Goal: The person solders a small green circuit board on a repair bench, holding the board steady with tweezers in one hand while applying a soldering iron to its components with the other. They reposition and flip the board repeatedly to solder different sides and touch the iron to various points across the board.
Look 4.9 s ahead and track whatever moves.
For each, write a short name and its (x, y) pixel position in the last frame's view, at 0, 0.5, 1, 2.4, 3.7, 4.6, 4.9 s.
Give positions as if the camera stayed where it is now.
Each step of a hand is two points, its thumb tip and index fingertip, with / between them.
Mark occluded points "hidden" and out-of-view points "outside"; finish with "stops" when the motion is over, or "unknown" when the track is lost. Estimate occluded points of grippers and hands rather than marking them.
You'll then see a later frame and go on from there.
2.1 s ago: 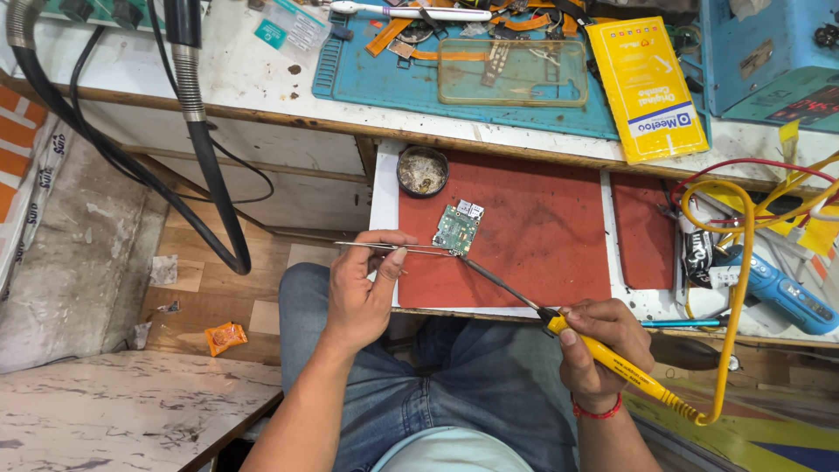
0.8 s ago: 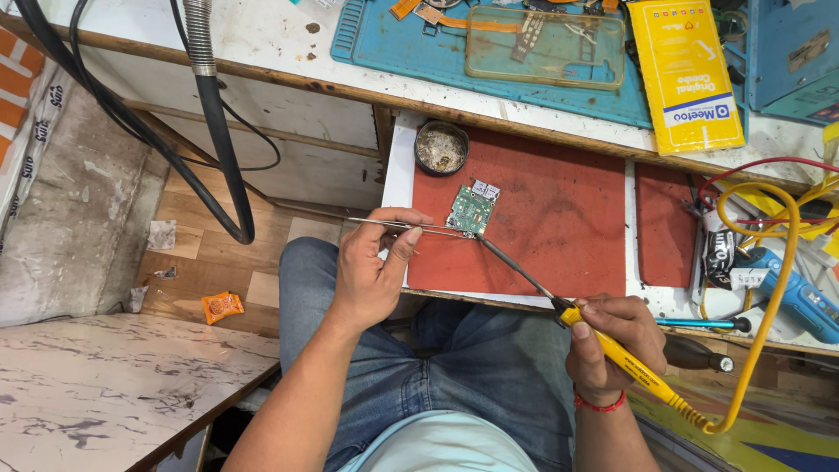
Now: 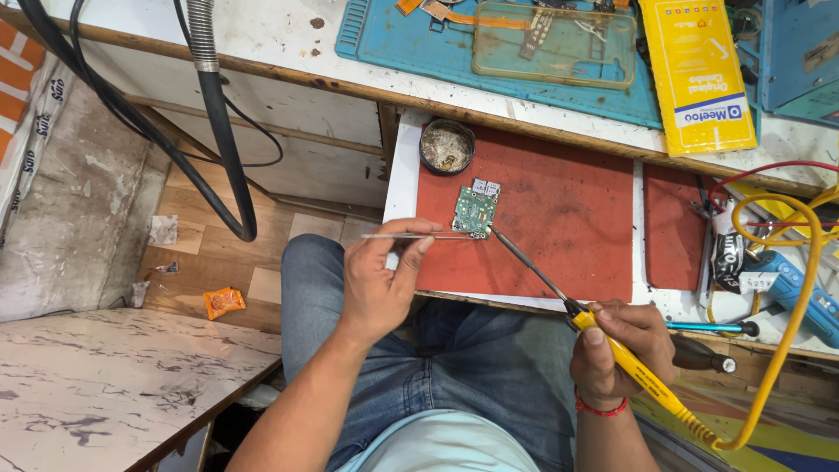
yellow soldering iron: (589, 324) (601, 322) (510, 291) (600, 315) (604, 313) (594, 291) (592, 284)
metal tweezers: (417, 235) (414, 266) (379, 305) (408, 244) (432, 241) (426, 223) (425, 214)
left hand: (429, 239)/(430, 225) (424, 267)/(423, 247) (389, 309)/(388, 290) (418, 245)/(419, 231) (439, 243)/(440, 231) (439, 223)/(436, 211) (438, 214)/(436, 203)
right hand: (600, 327)/(607, 316) (595, 322)/(615, 315) (490, 276)/(504, 273) (600, 312)/(613, 307) (604, 308)/(615, 305) (596, 287)/(609, 282) (596, 282)/(609, 279)

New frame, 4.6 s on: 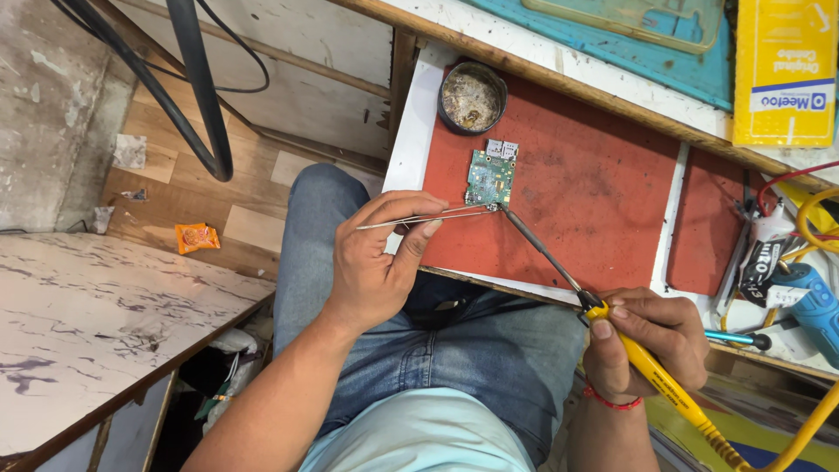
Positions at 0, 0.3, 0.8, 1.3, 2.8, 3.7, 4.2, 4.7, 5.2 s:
metal tweezers: (422, 219) (422, 208) (425, 209) (424, 208) stops
left hand: (438, 221)/(436, 206) (438, 210)/(437, 195) (438, 213)/(438, 198) (439, 212)/(438, 197) (439, 208)/(441, 194) stops

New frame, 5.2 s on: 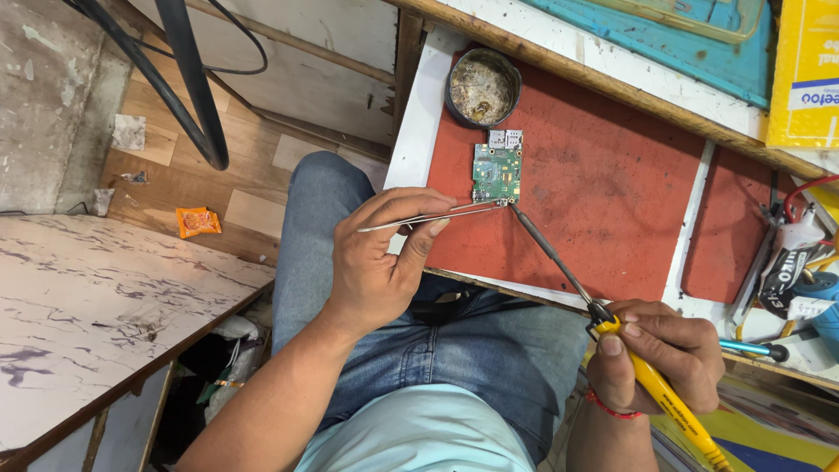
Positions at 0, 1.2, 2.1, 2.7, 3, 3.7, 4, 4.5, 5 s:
yellow soldering iron: (611, 329) (611, 326) (600, 200) (589, 174) (590, 174) (610, 329) (604, 328) stops
metal tweezers: (429, 218) (429, 218) (411, 219) (400, 218) (400, 219) (401, 223) (404, 222) (407, 221) (413, 220)
left hand: (444, 220)/(446, 205) (444, 219)/(444, 204) (422, 221)/(421, 205) (413, 223)/(415, 205) (415, 223)/(417, 205) (416, 225)/(414, 209) (415, 225)/(417, 209) (422, 224)/(421, 208) (428, 222)/(427, 206)
right hand: (622, 335)/(634, 332) (621, 330)/(632, 326) (591, 184)/(616, 192) (570, 150)/(598, 163) (583, 155)/(605, 164) (618, 331)/(636, 326) (613, 327)/(630, 323) (607, 329)/(623, 323) (613, 333)/(627, 325)

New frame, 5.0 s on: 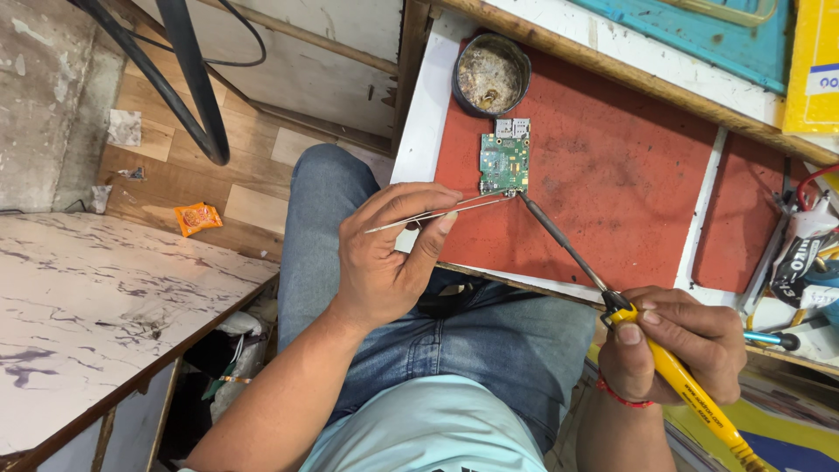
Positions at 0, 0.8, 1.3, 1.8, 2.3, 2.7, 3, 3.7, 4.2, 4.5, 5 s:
yellow soldering iron: (628, 321) (628, 324) (627, 325) (626, 324) (628, 327) (623, 329) (620, 330) (646, 341) (644, 342) (645, 339) (669, 337)
metal tweezers: (437, 214) (442, 217) (441, 219) (442, 217) (444, 216) (435, 220) (438, 221) (450, 210) (463, 219) (472, 229) (477, 191)
left hand: (452, 215)/(451, 199) (456, 220)/(457, 205) (457, 221)/(458, 205) (457, 219)/(458, 204) (458, 218)/(459, 202) (451, 223)/(451, 204) (453, 223)/(454, 205) (471, 217)/(472, 195) (479, 225)/(481, 206) (483, 235)/(485, 214) (497, 190)/(509, 160)
right hand: (640, 325)/(653, 316) (641, 327)/(651, 317) (638, 329)/(650, 321) (638, 326)/(651, 318) (641, 332)/(654, 323) (630, 334)/(645, 326) (626, 334)/(642, 329) (660, 347)/(669, 341) (651, 345)/(661, 337) (648, 340)/(662, 333) (685, 344)/(696, 334)

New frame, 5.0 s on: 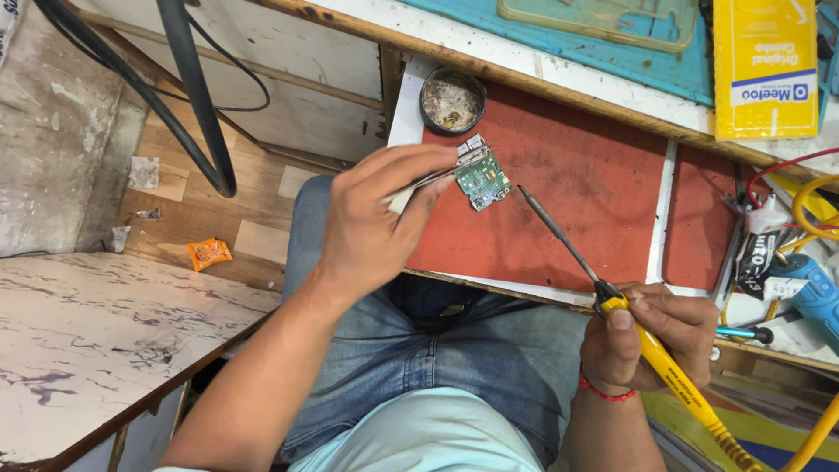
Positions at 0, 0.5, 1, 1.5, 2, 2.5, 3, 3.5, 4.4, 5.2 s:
yellow soldering iron: (619, 311) (624, 319) (629, 319) (617, 327) (614, 320) (618, 330) (603, 333) (603, 331) (613, 313) (583, 310)
metal tweezers: (426, 181) (445, 182) (431, 241) (459, 196) (457, 199) (460, 208) (448, 212) (445, 214) (430, 208) (391, 213)
small green circuit board: (481, 176) (485, 180) (495, 191) (486, 186) (485, 185) (497, 194) (494, 193) (493, 193) (483, 187) (444, 194)
left hand: (444, 180)/(449, 153) (446, 184)/(453, 161) (436, 243)/(441, 224) (467, 204)/(476, 185) (464, 208)/(473, 189) (467, 219)/(473, 198) (453, 221)/(465, 201) (448, 220)/(460, 204) (437, 209)/(449, 194) (400, 218)/(405, 201)
right hand: (631, 314)/(643, 307) (635, 320)/(647, 313) (640, 320)/(653, 315) (628, 330)/(641, 328) (624, 321)/(637, 319) (628, 333)/(642, 330) (613, 334)/(626, 334) (612, 333)/(623, 331) (607, 309)/(623, 301) (585, 316)/(598, 304)

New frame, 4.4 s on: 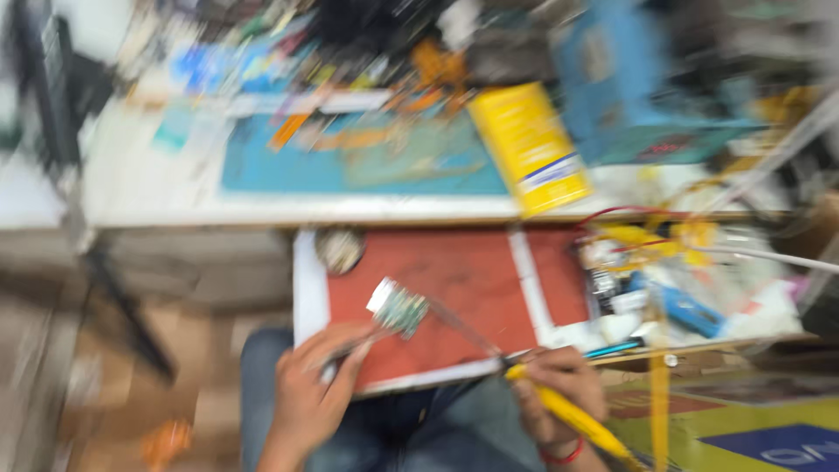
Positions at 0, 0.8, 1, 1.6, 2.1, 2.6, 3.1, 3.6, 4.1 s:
yellow soldering iron: (528, 380) (502, 388) (506, 388) (516, 420) (521, 431) (532, 410) (532, 371) (505, 360) (490, 357)
metal tweezers: (354, 346) (328, 357) (327, 358) (370, 320) (382, 331) (367, 329) (335, 335) (345, 313) (338, 312)
small green circuit board: (399, 308) (367, 317) (371, 318) (405, 327) (408, 333) (407, 324) (415, 309) stops
left hand: (360, 345)/(366, 329) (338, 357)/(338, 342) (342, 352)/(344, 337) (380, 325)/(383, 310) (391, 338)/(394, 325) (376, 332)/(378, 322) (348, 337)/(347, 319) (358, 314)/(358, 300) (349, 314)/(351, 299)
right hand: (523, 378)/(532, 367) (506, 393)/(510, 378) (505, 397)/(510, 377) (517, 419)/(523, 406) (523, 426)/(528, 415) (534, 402)/(542, 395) (538, 367)/(545, 359) (508, 352)/(516, 351) (492, 350)/(499, 348)

